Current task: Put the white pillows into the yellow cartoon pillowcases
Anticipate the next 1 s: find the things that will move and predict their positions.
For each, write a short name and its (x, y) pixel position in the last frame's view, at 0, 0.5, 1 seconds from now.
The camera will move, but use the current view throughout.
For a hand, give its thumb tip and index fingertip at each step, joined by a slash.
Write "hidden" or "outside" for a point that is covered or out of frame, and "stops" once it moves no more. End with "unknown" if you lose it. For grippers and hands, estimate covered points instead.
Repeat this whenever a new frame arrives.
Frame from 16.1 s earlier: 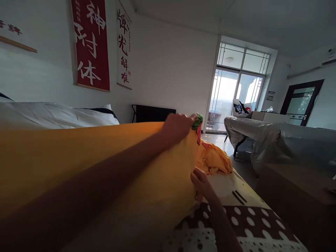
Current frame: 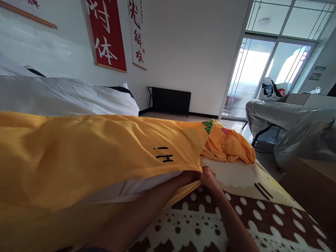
yellow cartoon pillowcase: (100, 161) (95, 149) (99, 141)
white pillow: (129, 190) (120, 177) (117, 157)
right hand: (199, 175)/(199, 178) (195, 179)/(197, 181) (191, 171)/(190, 170)

